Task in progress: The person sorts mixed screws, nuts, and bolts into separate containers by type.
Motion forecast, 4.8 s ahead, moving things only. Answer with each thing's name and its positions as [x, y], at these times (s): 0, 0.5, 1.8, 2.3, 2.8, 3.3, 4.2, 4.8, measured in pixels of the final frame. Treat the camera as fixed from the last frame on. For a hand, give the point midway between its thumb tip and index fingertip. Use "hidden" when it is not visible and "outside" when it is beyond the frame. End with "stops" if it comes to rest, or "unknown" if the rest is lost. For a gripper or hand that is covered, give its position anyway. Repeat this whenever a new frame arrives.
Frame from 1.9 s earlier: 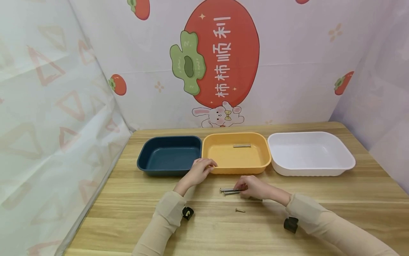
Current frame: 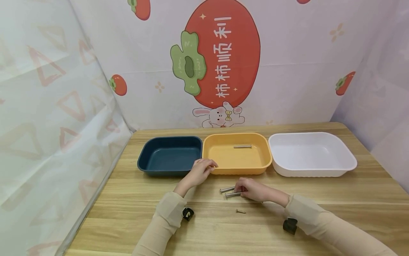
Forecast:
long silver bolt: [235, 194] [236, 189] [241, 163] [243, 157] [244, 155] [245, 153] [248, 166] [248, 166]
right hand: [238, 195] [239, 191] [246, 165] [247, 159] [250, 157] [250, 155] [246, 158] [241, 170]

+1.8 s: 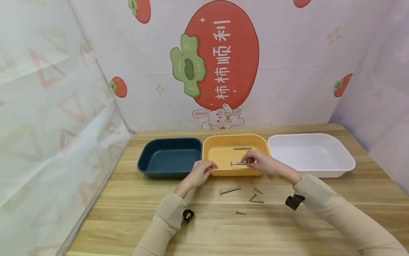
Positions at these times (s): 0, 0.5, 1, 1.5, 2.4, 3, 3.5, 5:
long silver bolt: [240, 164] [243, 158] [244, 156] [245, 154] [248, 167] stops
right hand: [245, 166] [247, 160] [249, 158] [250, 156] [246, 159] [241, 171] [236, 184] [231, 191]

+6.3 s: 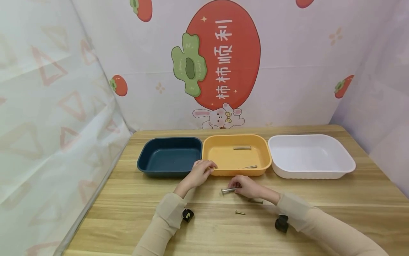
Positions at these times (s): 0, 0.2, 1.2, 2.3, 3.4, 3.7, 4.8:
long silver bolt: [231, 190] [231, 189] [235, 182] [241, 170] [244, 158] [244, 156] [245, 165]
right hand: [233, 191] [233, 190] [238, 184] [244, 171] [246, 160] [246, 157] [249, 154]

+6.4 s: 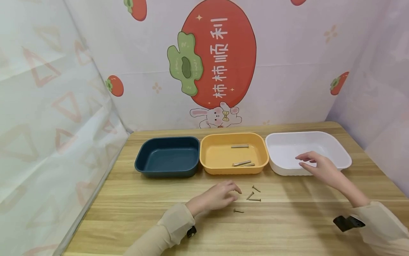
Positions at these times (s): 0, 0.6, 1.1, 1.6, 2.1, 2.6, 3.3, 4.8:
small brass screw: [238, 211] [238, 211] [240, 211] [239, 211] [239, 211] [240, 211] [244, 205] [277, 171]
left hand: [240, 197] [240, 207] [240, 211] [240, 213] [239, 213] [240, 213] [244, 206] [276, 171]
right hand: [300, 162] [315, 165] [320, 167] stops

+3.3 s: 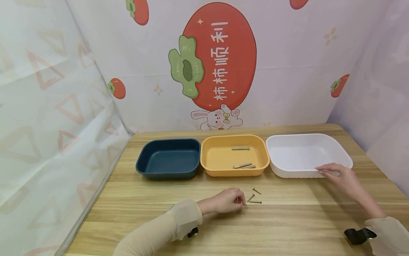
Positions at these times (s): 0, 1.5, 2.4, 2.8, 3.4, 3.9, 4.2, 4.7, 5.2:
small brass screw: [244, 206] [276, 172] [288, 162] [277, 158] stops
left hand: [245, 208] [277, 173] [288, 162] [286, 160] [277, 168] [271, 186] [265, 190] [259, 191] [256, 190]

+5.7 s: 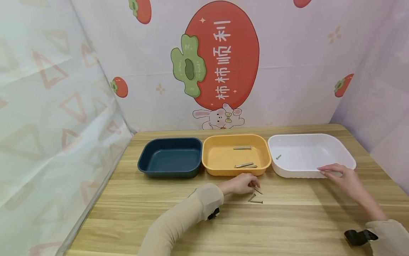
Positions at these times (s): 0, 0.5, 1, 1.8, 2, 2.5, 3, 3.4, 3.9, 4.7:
small brass screw: [259, 191] [259, 191] [259, 192] [264, 189] [268, 188] [276, 179] [281, 172] [285, 168] [288, 165] hidden
left hand: [258, 191] [258, 192] [258, 192] [264, 190] [268, 188] [275, 180] [280, 173] [284, 170] [288, 167] [289, 163]

